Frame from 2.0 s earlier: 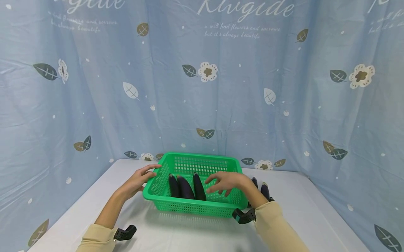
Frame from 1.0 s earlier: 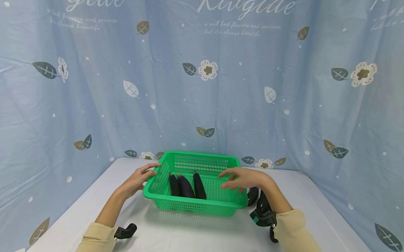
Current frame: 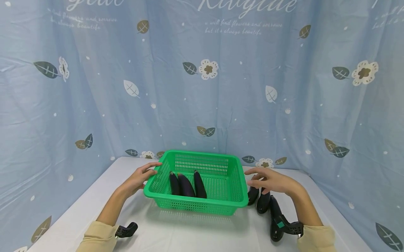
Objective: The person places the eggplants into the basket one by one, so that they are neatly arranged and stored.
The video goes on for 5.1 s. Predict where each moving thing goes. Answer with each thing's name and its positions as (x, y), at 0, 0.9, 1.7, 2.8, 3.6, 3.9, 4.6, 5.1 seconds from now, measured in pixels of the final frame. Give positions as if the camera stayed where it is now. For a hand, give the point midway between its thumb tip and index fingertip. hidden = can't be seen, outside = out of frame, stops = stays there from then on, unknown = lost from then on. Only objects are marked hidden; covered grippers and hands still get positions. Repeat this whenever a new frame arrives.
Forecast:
dark purple eggplant: (276, 219) (276, 219) (276, 219) (276, 219) (278, 211) (278, 208) stops
right hand: (247, 180) (258, 185) (264, 191) (272, 199) (275, 195) (275, 192) (274, 199) (275, 200)

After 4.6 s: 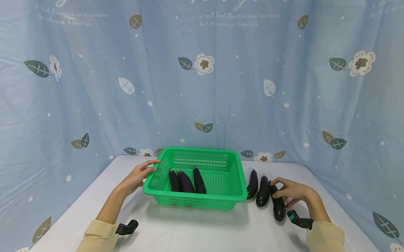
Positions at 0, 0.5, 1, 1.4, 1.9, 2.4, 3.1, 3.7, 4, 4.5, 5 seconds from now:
dark purple eggplant: (278, 202) (279, 203) (278, 202) (278, 201) (278, 202) (279, 201) (280, 196) (278, 193) (277, 192) (275, 190) (272, 188)
right hand: (273, 193) (274, 193) (274, 193) (273, 192) (273, 192) (274, 192) (276, 187) (275, 184) (274, 183) (271, 180) (269, 179)

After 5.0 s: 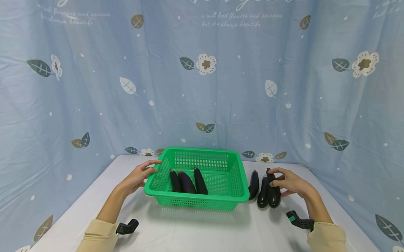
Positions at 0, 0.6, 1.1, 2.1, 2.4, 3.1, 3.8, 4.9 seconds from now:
dark purple eggplant: (273, 189) (271, 188) (268, 186) (259, 187) (258, 186) (256, 182) (253, 176) (243, 170)
right hand: (270, 180) (268, 179) (264, 178) (256, 178) (254, 177) (251, 172) (248, 165) (238, 160)

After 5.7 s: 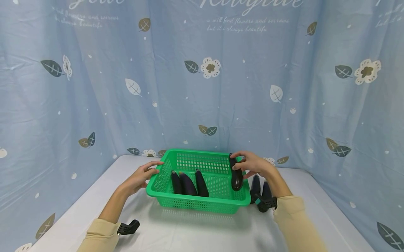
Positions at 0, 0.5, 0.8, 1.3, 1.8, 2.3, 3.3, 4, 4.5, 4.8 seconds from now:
dark purple eggplant: (236, 173) (233, 175) (232, 175) (230, 177) (228, 178) (225, 180) (220, 184) (215, 185) (213, 186) (211, 185)
right hand: (231, 163) (228, 165) (227, 166) (225, 168) (222, 169) (219, 170) (213, 175) (209, 177) (207, 180) (204, 180)

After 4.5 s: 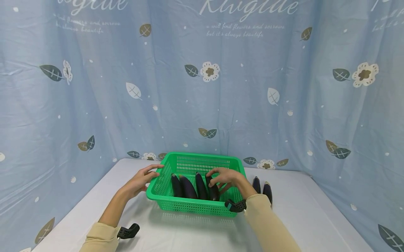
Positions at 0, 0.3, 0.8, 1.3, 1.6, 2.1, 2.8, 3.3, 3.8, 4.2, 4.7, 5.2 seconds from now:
right hand: (206, 182) (204, 182) (202, 184) (204, 185) (205, 185) (206, 187) (208, 185) (208, 184) (209, 184) (212, 183) (216, 181) (223, 181)

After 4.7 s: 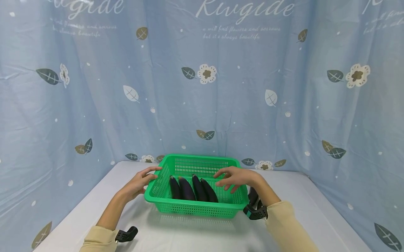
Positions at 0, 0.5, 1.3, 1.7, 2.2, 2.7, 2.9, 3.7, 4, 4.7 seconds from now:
right hand: (214, 183) (221, 183) (241, 179) (246, 180) (252, 182) (255, 184) (257, 184) (265, 188) (265, 190) (263, 193)

